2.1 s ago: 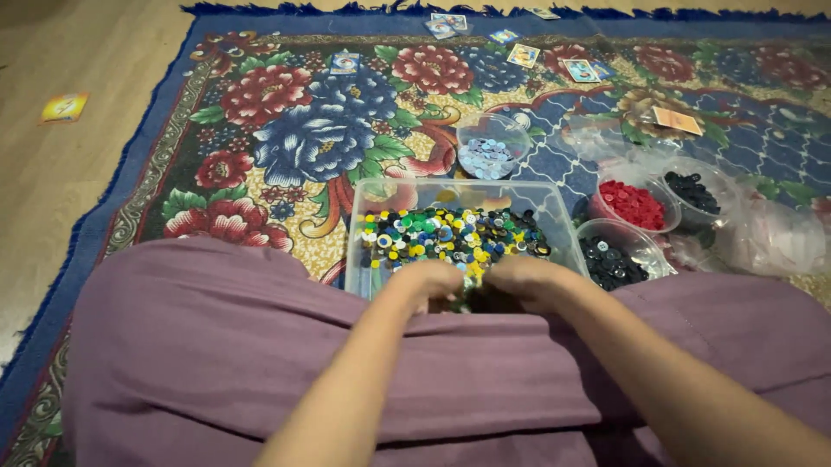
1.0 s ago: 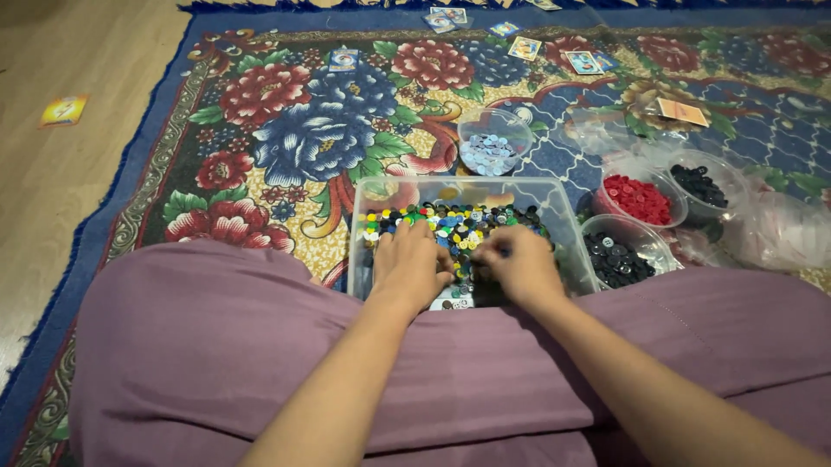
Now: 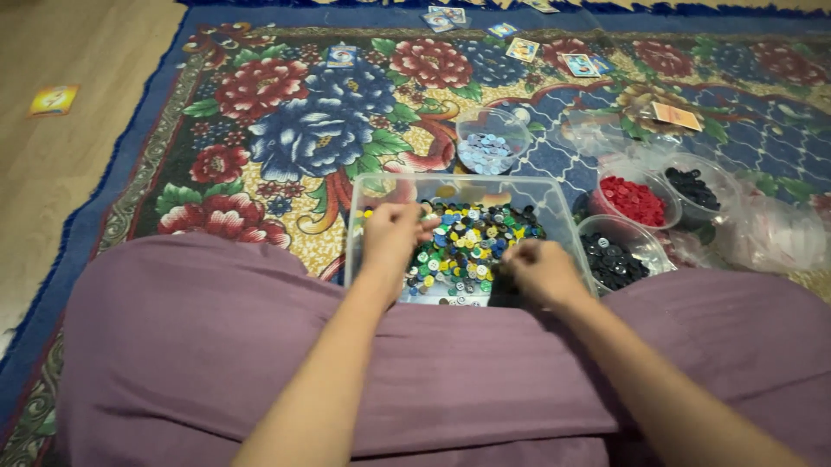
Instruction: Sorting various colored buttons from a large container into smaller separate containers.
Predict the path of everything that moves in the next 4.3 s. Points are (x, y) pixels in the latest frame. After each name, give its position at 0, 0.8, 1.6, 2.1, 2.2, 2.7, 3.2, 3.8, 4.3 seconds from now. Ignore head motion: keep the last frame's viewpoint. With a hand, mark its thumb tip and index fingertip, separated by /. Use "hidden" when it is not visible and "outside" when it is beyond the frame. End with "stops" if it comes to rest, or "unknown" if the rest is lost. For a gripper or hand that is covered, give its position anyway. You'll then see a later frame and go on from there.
handful of dark buttons: hidden hidden hidden hidden hidden hidden hidden (422, 227) (425, 256)
left hand: (423, 213)/(422, 217) (427, 257)/(432, 259) (492, 239)/(492, 256) (404, 211)/(421, 212) (416, 214)/(429, 219) (490, 259)/(498, 258) (485, 232)/(489, 245) (421, 203)/(439, 207) (435, 226)/(438, 231)
right hand: (514, 260)/(507, 263) (518, 287)/(520, 280) (526, 273)/(522, 264) (508, 274)/(514, 276) (518, 258)/(520, 268) (535, 246)/(524, 246) (548, 215)/(557, 241) (512, 264)/(528, 255) (523, 244)/(532, 258)

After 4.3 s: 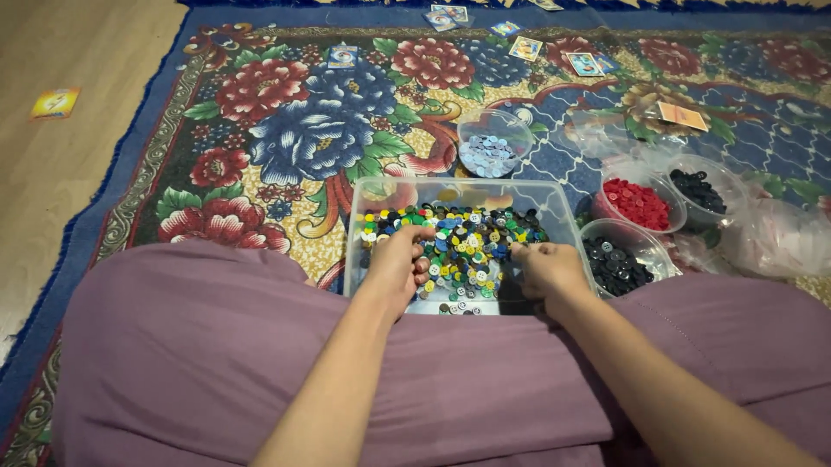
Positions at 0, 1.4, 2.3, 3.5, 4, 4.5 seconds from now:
handful of dark buttons: (418, 259) hidden hidden (383, 218) hidden hidden
handful of dark buttons: hidden (623, 235) hidden (546, 233) hidden hidden
left hand: (428, 230)/(431, 235) (503, 256)/(505, 255) (423, 239)/(416, 245) (380, 199)/(390, 200) (387, 277)/(388, 266) (388, 282)/(392, 275)
right hand: (517, 247)/(526, 261) (626, 215)/(623, 231) (542, 284)/(546, 285) (538, 213)/(537, 226) (428, 272)/(428, 275) (414, 285)/(409, 281)

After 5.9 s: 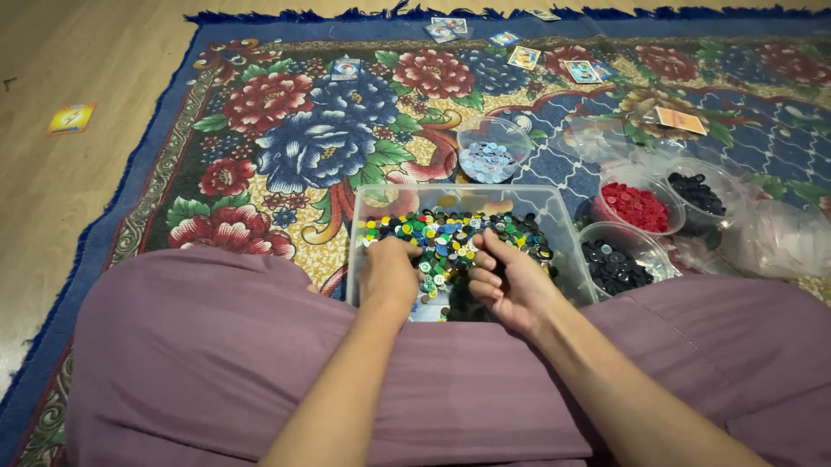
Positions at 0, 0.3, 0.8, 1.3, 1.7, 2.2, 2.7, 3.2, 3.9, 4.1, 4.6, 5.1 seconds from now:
handful of dark buttons: hidden hidden hidden hidden (401, 253) hidden hidden hidden hidden (388, 243) (405, 250) (420, 257)
left hand: (425, 268)/(421, 252) (421, 259)/(419, 259) (438, 236)/(435, 248) (430, 233)/(429, 250) (400, 229)/(406, 239) (411, 274)/(400, 270) (398, 284)/(399, 275) (416, 279)/(409, 282) (413, 264)/(408, 281) (389, 231)/(390, 242) (419, 232)/(429, 239) (433, 267)/(441, 262)
right hand: (487, 231)/(481, 241) (486, 232)/(473, 241) (468, 237)/(461, 243) (464, 243)/(466, 246) (503, 234)/(482, 241) (468, 244)/(465, 262) (473, 247)/(465, 263) (475, 248)/(465, 263) (489, 264)/(499, 242) (478, 264)/(482, 249) (489, 264)/(487, 247) (493, 259)/(489, 248)

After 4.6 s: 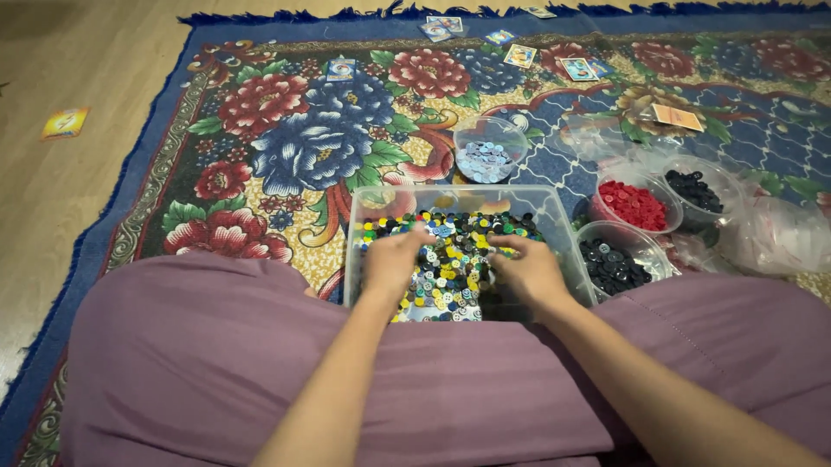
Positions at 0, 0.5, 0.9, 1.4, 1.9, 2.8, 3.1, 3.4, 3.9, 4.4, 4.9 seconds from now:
handful of dark buttons: (404, 250) (419, 256) (431, 261) (429, 255) hidden hidden hidden hidden (410, 257) hidden hidden
left hand: (418, 231)/(428, 238) (432, 267)/(440, 261) (440, 270)/(444, 265) (443, 255)/(447, 258) (439, 234)/(452, 241) (461, 265)/(467, 269) (462, 263)/(458, 267) (426, 230)/(431, 251) (392, 227)/(404, 242) (416, 237)/(436, 252) (478, 227)/(496, 241)
right hand: (488, 263)/(485, 246) (492, 258)/(488, 247) (509, 261)/(507, 258) (498, 260)/(497, 259) (491, 267)/(484, 263) (527, 225)/(525, 234) (497, 234)/(491, 251) (472, 254)/(475, 246) (457, 260)/(459, 250) (452, 267)/(465, 261) (509, 227)/(520, 244)

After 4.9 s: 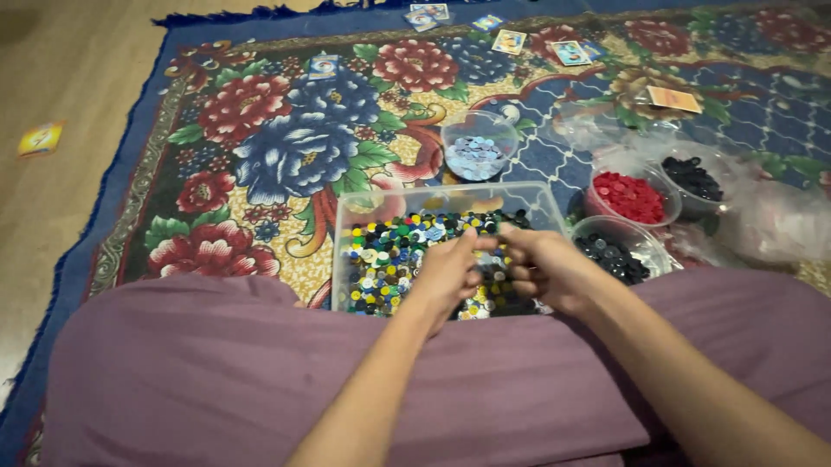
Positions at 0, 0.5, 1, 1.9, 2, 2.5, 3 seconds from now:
mixed colored buttons: (418, 253) (418, 253) (418, 253) (435, 274) (434, 276) (419, 303) (426, 293)
left hand: (473, 229)/(492, 242) (629, 198)/(607, 234) (638, 211)/(631, 233) (401, 260)/(359, 232) (401, 253)/(364, 227) (420, 275)/(447, 265) (429, 311)/(426, 296)
right hand: (505, 229)/(518, 247) (630, 236)/(616, 240) (643, 214)/(653, 219) (497, 236)/(505, 224) (491, 232)/(503, 221) (473, 257)/(463, 257) (457, 314)/(450, 299)

